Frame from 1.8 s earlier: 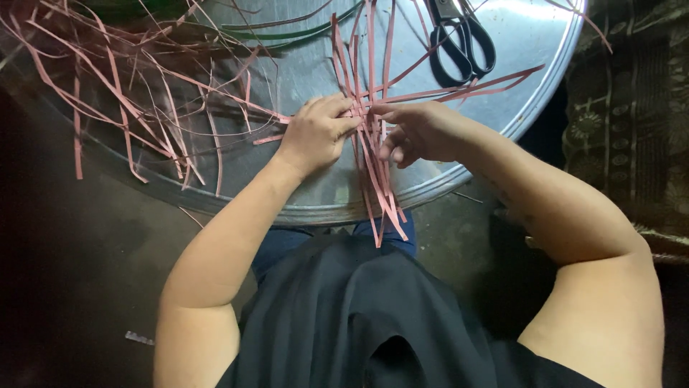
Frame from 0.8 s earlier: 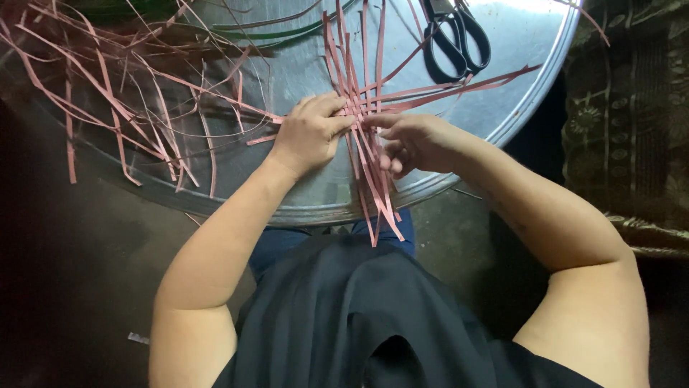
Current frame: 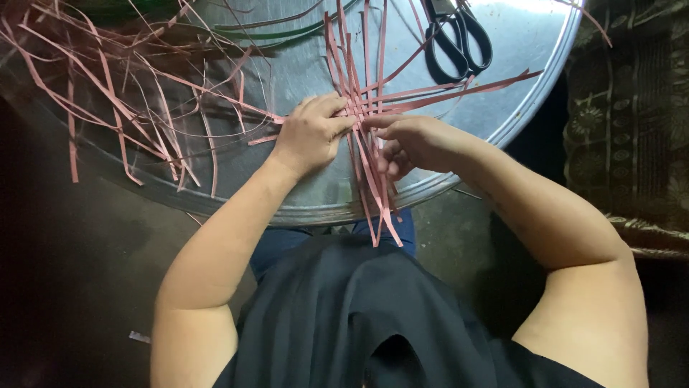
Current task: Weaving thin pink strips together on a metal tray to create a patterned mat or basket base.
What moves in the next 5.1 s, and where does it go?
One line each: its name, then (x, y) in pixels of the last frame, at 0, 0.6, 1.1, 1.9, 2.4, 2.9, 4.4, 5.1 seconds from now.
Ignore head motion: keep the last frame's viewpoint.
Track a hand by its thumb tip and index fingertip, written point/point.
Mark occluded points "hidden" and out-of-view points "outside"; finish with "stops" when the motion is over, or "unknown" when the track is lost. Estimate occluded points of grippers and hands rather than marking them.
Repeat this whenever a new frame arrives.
right hand: (381, 133)/(362, 120) (385, 144)/(364, 124) (383, 121)/(366, 107) (387, 124)/(365, 114) (378, 121)/(358, 107) (386, 124)/(368, 104) (384, 138)/(363, 121) (385, 128)/(361, 105)

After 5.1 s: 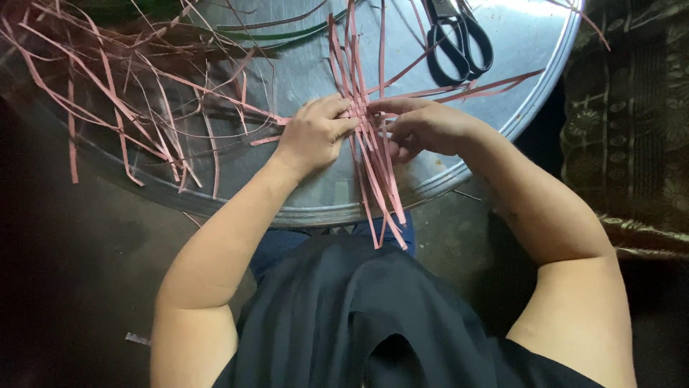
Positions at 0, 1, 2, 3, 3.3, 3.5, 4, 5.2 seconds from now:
woven pink strip base: (360, 114) (364, 117) (367, 115) (376, 121) (360, 115) (348, 112) (356, 120) (353, 111)
right hand: (388, 129)/(364, 105) (384, 133)/(388, 111) (380, 121)/(385, 96) (389, 135)/(390, 107) (370, 136)/(372, 99) (362, 141)/(360, 99) (376, 143)/(367, 102) (374, 136)/(364, 122)

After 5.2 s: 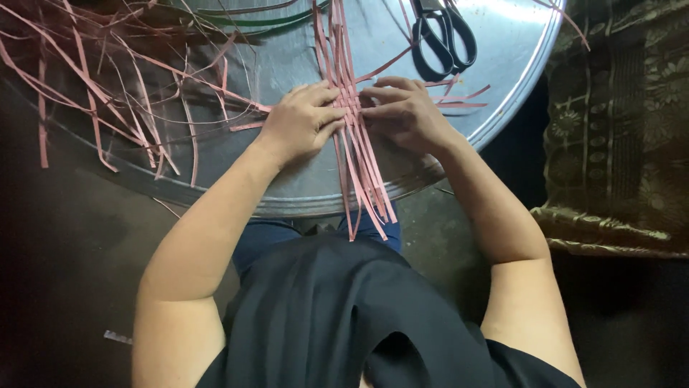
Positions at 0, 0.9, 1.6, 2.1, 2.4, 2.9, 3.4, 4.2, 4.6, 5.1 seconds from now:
woven pink strip base: (349, 103) (348, 103) (345, 100) (339, 97) stops
left hand: (346, 124)/(344, 112) (338, 124)/(344, 118) (333, 121)/(344, 116) (329, 108)/(336, 97) (330, 108)/(326, 85) (328, 105)/(317, 97) (329, 96)/(317, 84) (332, 100)/(315, 89) stops
right hand: (369, 129)/(359, 115) (364, 117)/(359, 118) (369, 115)/(355, 74) (364, 113)/(347, 82) (370, 110)/(349, 77) (355, 97)/(348, 85) (350, 93)/(351, 79) (352, 96)/(357, 82) stops

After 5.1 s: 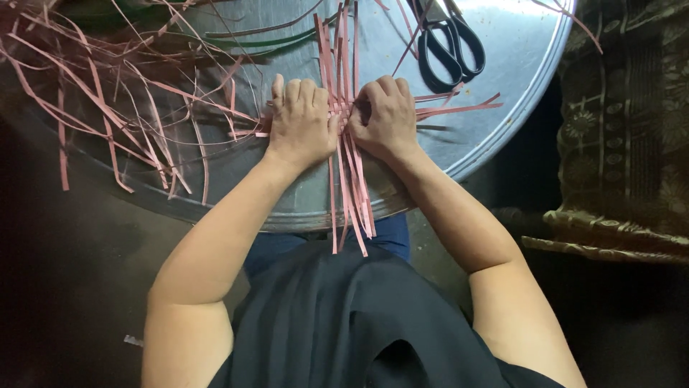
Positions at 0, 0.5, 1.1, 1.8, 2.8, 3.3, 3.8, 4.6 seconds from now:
left hand: (339, 120)/(320, 106) (335, 117)/(346, 95) (343, 118)/(348, 99) (350, 120)/(351, 110) (349, 122)/(351, 110) (348, 119)/(351, 109) (349, 121)/(352, 110) (335, 115)/(343, 96)
right hand: (356, 113)/(363, 102) (365, 106)/(360, 104) (355, 130)/(355, 103) (367, 111)/(361, 105) (366, 112)/(364, 112) (370, 126)/(355, 115) (362, 124)/(364, 111) (365, 124)/(365, 103)

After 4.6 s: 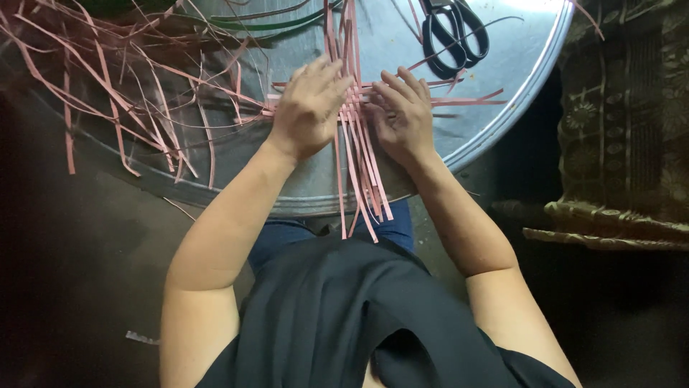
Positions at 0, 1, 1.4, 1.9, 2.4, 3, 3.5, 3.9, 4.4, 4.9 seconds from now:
left hand: (344, 97)/(352, 78) (332, 122)/(329, 92) (329, 118)/(331, 96) (335, 120)/(334, 95) (334, 114)/(350, 88) (346, 120)/(352, 88) (348, 125)/(346, 66) (348, 121)/(358, 101) (348, 122)/(348, 80) (348, 124)/(348, 71)
right hand: (373, 107)/(373, 86) (350, 125)/(356, 88) (350, 126)/(355, 90) (350, 125)/(356, 91) (350, 125)/(355, 90) (362, 117)/(371, 76) (357, 127)/(369, 80) (356, 135)/(370, 80) (355, 133)/(366, 81) (357, 134)/(359, 99)

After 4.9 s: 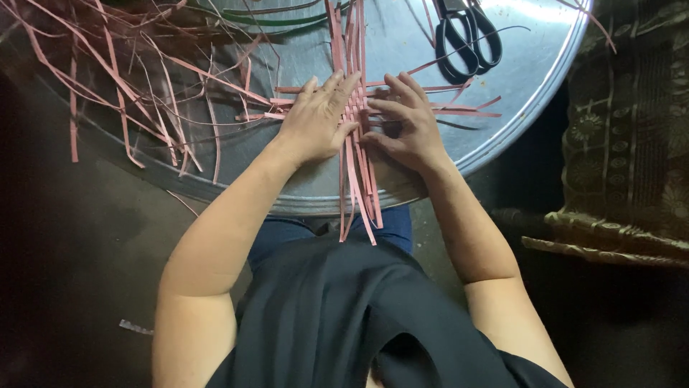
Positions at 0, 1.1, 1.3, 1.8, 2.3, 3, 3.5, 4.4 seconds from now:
left hand: (356, 126)/(359, 73) (354, 124)/(358, 76) (351, 125)/(359, 76) (354, 123)/(360, 78) (355, 121)/(366, 89) (356, 120)/(365, 107) (356, 121)/(365, 108) (360, 112)/(364, 87)
right hand: (365, 137)/(369, 102) (364, 133)/(361, 109) (367, 138)/(357, 121) (365, 137)/(361, 126) (366, 136)/(365, 107) (374, 124)/(374, 105) (376, 121)/(373, 105) (368, 79)/(362, 58)

